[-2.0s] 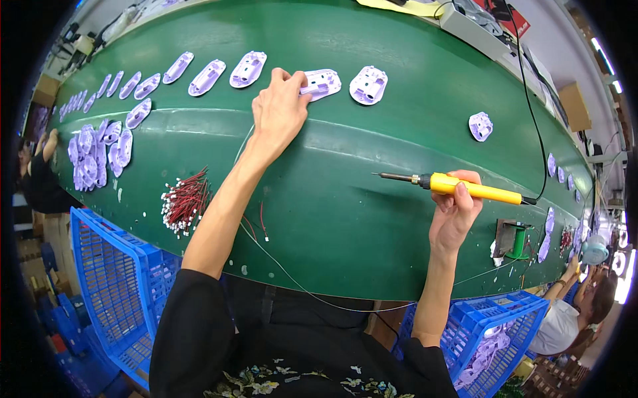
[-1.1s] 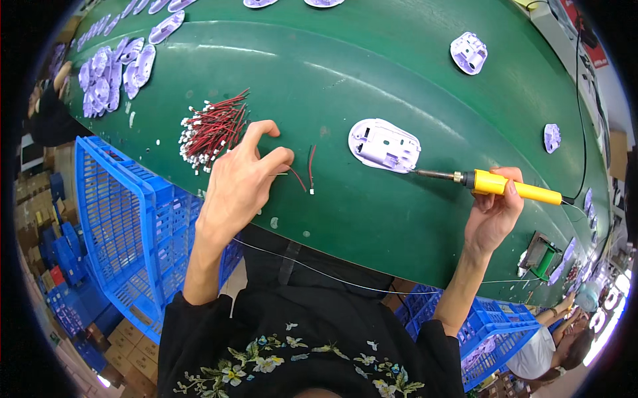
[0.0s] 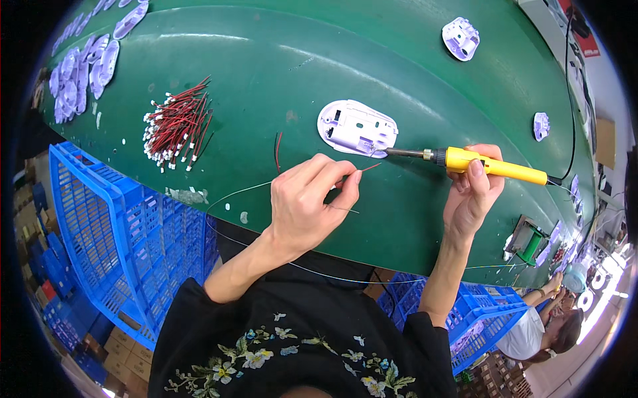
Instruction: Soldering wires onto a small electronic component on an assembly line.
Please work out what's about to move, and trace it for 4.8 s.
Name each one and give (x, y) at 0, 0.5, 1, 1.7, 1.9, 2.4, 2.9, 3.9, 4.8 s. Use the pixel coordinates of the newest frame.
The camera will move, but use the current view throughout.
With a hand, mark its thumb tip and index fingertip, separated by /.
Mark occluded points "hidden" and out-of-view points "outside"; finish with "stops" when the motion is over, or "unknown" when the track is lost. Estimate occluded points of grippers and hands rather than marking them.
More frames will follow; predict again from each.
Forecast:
yellow soldering iron: (469, 161) (466, 161) (466, 162) (467, 163) (465, 163) (472, 164) (472, 165) (475, 170) (433, 159)
lavender plastic mouse shell: (358, 128) (358, 128) (358, 128) (358, 128) (358, 128) (358, 128) (358, 128) (360, 167) (348, 176)
red and black wire with white connector: (363, 170) (363, 168) (363, 167) (364, 168) (365, 167) (364, 166) (363, 166) (376, 227) (330, 167)
thin silver solder wire: (304, 269) (307, 268) (306, 267) (306, 266) (307, 266) (306, 266) (308, 267) (326, 279) (306, 272)
left hand: (349, 171)/(348, 171) (350, 172)/(347, 172) (350, 172)/(347, 174) (351, 171)/(348, 174) (350, 170)/(348, 170) (350, 170)/(347, 169) (349, 169)/(347, 169) (356, 228)/(359, 220) (317, 178)/(316, 176)
right hand: (471, 162)/(473, 149) (465, 163)/(472, 149) (465, 163)/(472, 149) (466, 166)/(473, 151) (467, 165)/(471, 150) (474, 167)/(478, 152) (476, 169)/(480, 153) (494, 177)/(484, 156) (433, 168)/(442, 145)

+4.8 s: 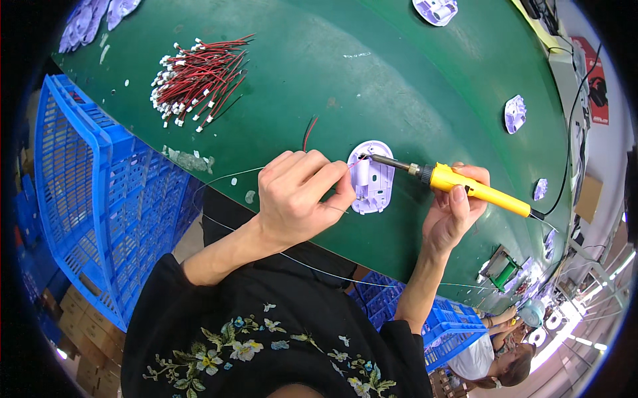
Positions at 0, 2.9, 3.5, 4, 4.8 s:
yellow soldering iron: (451, 180) (467, 188) (485, 202) (486, 194) (490, 202)
lavender plastic mouse shell: (370, 177) (368, 177) (250, 170) hidden hidden
red and black wire with white connector: (351, 164) (339, 165) (223, 195) hidden hidden
thin silver solder wire: (309, 266) (309, 266) (272, 272) (265, 267) (301, 267)
left hand: (336, 172)/(340, 170) (335, 164)/(336, 165) (201, 194)/(188, 180) (95, 154)/(79, 151) (301, 151)/(293, 144)
right hand: (451, 188)/(460, 169) (469, 198)/(476, 178) (494, 216)/(495, 195) (493, 201)/(494, 185) (489, 208)/(494, 191)

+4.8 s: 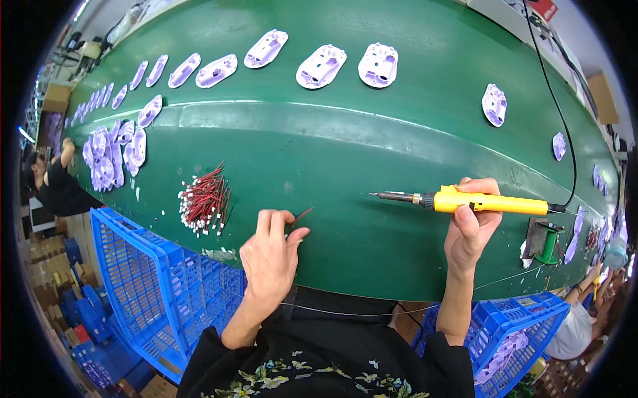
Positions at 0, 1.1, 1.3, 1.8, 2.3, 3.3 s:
yellow soldering iron: (461, 201) (525, 183) (521, 186) (459, 195) (436, 202) (440, 199)
lavender plastic mouse shell: (379, 65) (399, 66) (374, 166) (340, 200) stops
red and black wire with white connector: (299, 217) hidden hidden (327, 228) (334, 226) (333, 225)
thin silver solder wire: (324, 311) (341, 264) (334, 287) (322, 306) stops
left hand: (298, 227)/(289, 225) (398, 82)/(387, 77) (347, 172)/(356, 164) (323, 239)/(324, 226) (334, 230)/(331, 227) (333, 229)/(331, 229)
right hand: (457, 209)/(465, 187) (529, 179)/(527, 174) (526, 188)/(527, 179) (463, 203)/(470, 179) (441, 208)/(441, 185) (455, 198)/(445, 181)

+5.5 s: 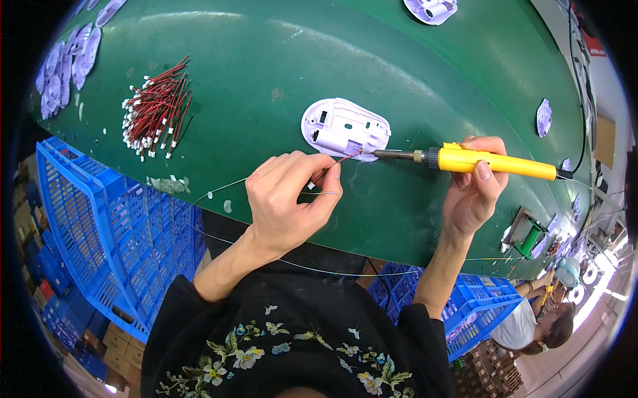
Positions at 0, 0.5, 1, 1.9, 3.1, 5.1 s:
yellow soldering iron: (463, 160) (463, 161) (473, 162) (451, 158) (433, 146) (443, 148)
lavender plastic mouse shell: (346, 129) (346, 129) (346, 129) (334, 155) (321, 155) (321, 155)
red and black wire with white connector: hidden (340, 162) (342, 160) (319, 164) (306, 142) (301, 145)
thin silver solder wire: hidden (304, 267) (304, 267) (298, 269) (289, 269) (287, 270)
right hand: (481, 163)/(470, 141) (482, 163)/(471, 142) (496, 171)/(484, 144) (479, 162)/(463, 141) (446, 156)/(453, 131) (450, 161)/(458, 135)

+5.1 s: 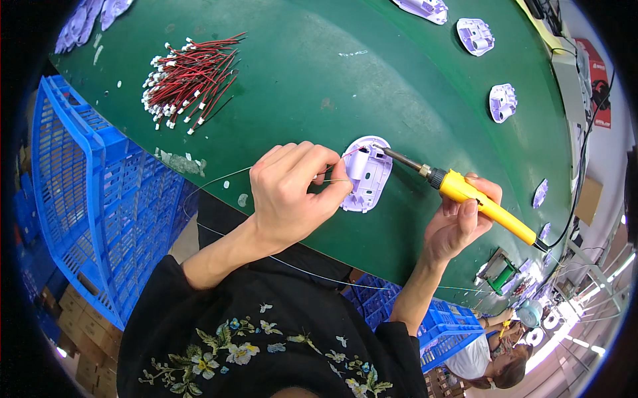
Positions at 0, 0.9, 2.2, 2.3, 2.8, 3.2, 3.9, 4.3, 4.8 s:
yellow soldering iron: (461, 190) (449, 187) (452, 190) (457, 192) (464, 194) (464, 193) (488, 210) (505, 221) (526, 229)
lavender plastic mouse shell: (365, 174) (365, 174) (365, 174) (365, 174) (365, 174) (365, 174) (51, 194) hidden hidden
lavender plastic mouse shell: (422, 8) (422, 8) (422, 8) (422, 8) (422, 8) (422, 8) (422, 8) (422, 8) (447, 33)
thin silver solder wire: (304, 272) (304, 273) (307, 272) (308, 272) (307, 272) (308, 271) (277, 291) (312, 294) (295, 227)
left hand: (334, 165)/(328, 173) (332, 164)/(328, 168) (332, 167)/(326, 170) (332, 164)/(327, 168) (332, 168)/(325, 170) (328, 165)/(327, 160) (36, 231)/(30, 229) (265, 65)/(260, 39) (439, 45)/(441, 18)
right hand: (466, 203)/(473, 181) (453, 201)/(463, 180) (453, 202)/(464, 182) (458, 204)/(468, 183) (469, 207)/(474, 184) (469, 207)/(475, 186) (486, 217)/(493, 202) (500, 217)/(510, 212) (529, 219)/(531, 221)

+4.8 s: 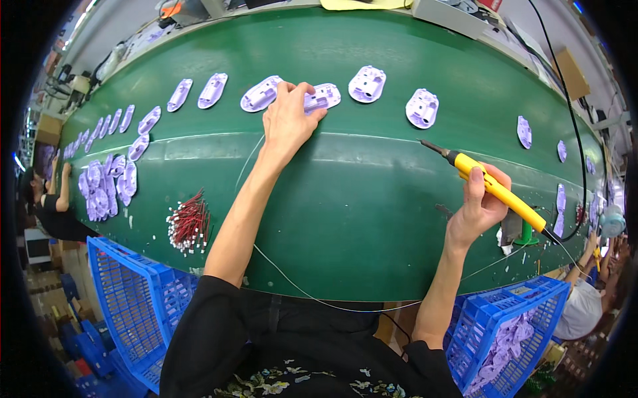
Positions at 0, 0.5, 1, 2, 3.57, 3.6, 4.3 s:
yellow soldering iron: (480, 176) (463, 180) (387, 195) (378, 196) stops
lavender plastic mouse shell: (318, 99) (314, 152) (299, 206) stops
red and black wire with white connector: hidden hidden hidden (230, 239) (294, 230) stops
thin silver solder wire: (304, 293) (298, 309) (286, 320) (289, 316) (285, 313) stops
left hand: (320, 111)/(308, 92) (299, 163)/(296, 147) (274, 245)/(273, 237) (221, 244)/(216, 242) (289, 237)/(285, 237) stops
right hand: (472, 167)/(482, 165) (467, 176)/(462, 168) (396, 188)/(386, 183) (384, 192)/(383, 182) (366, 204)/(374, 186) stops

